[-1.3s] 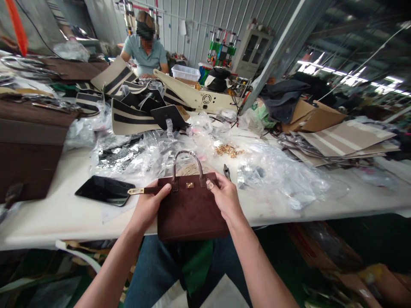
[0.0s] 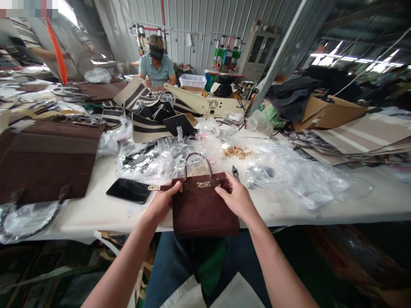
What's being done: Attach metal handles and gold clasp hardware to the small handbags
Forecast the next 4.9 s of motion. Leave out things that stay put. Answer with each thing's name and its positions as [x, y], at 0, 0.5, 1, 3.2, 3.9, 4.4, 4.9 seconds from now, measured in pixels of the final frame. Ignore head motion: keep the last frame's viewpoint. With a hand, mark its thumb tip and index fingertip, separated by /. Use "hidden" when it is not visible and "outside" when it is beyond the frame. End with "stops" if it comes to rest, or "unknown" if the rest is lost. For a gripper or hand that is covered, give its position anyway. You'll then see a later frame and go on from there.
small brown handbag panel with beige backing, handle and gold clasp: [205, 206] [219, 206] [253, 217] [254, 215] [235, 223] [223, 217] [220, 225]
left hand: [182, 182]/[185, 181] [187, 184]/[192, 184] [124, 241]/[226, 214] [197, 246]/[187, 243] [206, 231]/[213, 220] [208, 213]/[212, 202] [207, 224]/[212, 216]
right hand: [218, 187]/[220, 172] [181, 208]/[201, 184] [227, 234]/[253, 196] unknown

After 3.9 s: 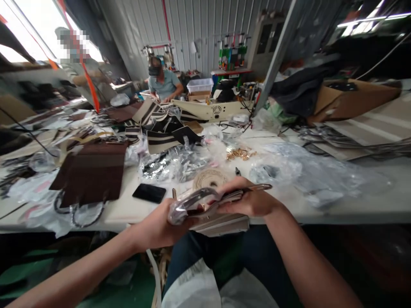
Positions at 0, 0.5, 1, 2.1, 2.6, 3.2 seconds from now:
small brown handbag panel with beige backing, handle and gold clasp: [217, 214] [212, 210] [209, 217] [216, 200] [219, 206] [218, 208]
left hand: [196, 219]/[203, 212] [199, 207]/[205, 200] [199, 215]/[205, 210] [194, 186]/[186, 194] [198, 187]/[193, 193] [196, 184]/[195, 183]
right hand: [217, 212]/[210, 202] [216, 206]/[212, 187] [225, 204]/[226, 202] [236, 177]/[238, 175] [228, 179]/[229, 178] [230, 179]/[228, 174]

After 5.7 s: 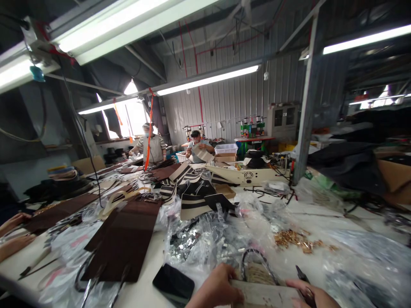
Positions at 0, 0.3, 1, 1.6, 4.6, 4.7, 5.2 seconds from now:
small brown handbag panel with beige backing, handle and gold clasp: [265, 299] [265, 303] outside outside outside outside outside
left hand: [240, 305]/[235, 282] [239, 302]/[236, 282] [238, 290]/[239, 278] [242, 289]/[240, 281] unknown

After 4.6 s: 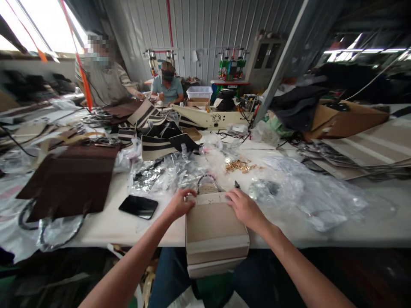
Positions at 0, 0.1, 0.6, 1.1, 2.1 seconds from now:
right hand: [231, 201]/[226, 199] [231, 202]/[226, 199] [208, 205]/[205, 198] [209, 202]/[206, 198] [210, 202]/[211, 204]

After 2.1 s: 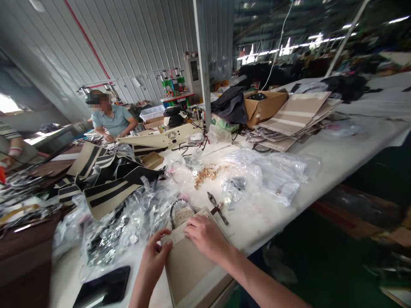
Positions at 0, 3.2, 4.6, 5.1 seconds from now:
small brown handbag panel with beige backing, handle and gold clasp: [196, 264] [191, 245] [199, 259] [200, 264]
left hand: [171, 241]/[170, 235] [169, 252]/[169, 238] [172, 241]/[170, 235] [171, 244]/[170, 237]
right hand: [186, 236]/[188, 237] [189, 234]/[184, 237] [203, 225]/[195, 216] [192, 243]/[188, 228]

